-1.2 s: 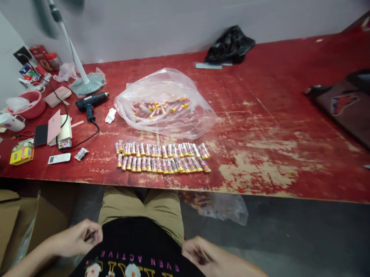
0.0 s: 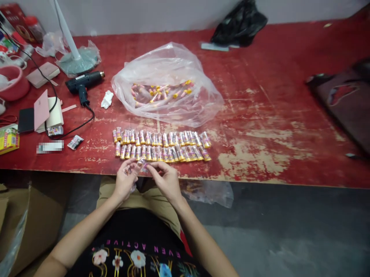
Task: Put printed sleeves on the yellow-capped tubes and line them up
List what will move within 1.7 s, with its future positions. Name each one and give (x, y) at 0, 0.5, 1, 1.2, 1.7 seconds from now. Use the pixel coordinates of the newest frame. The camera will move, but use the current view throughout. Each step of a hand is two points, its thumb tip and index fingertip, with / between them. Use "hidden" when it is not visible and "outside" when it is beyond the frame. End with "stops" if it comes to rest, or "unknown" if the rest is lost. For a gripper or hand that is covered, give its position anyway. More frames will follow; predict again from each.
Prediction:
bunch of printed sleeves: (133, 171) (116, 153) (123, 148) (123, 148) (130, 166)
yellow-capped pink tube: hidden hidden hidden (158, 94) (157, 155)
left hand: (137, 163)/(136, 161) (122, 137)/(119, 145) (127, 127)/(123, 135) (127, 126)/(123, 135) (128, 141)/(127, 152)
right hand: (147, 166)/(147, 168) (142, 106)/(140, 107) (152, 99)/(153, 97) (153, 99)/(150, 99) (154, 150)/(148, 148)

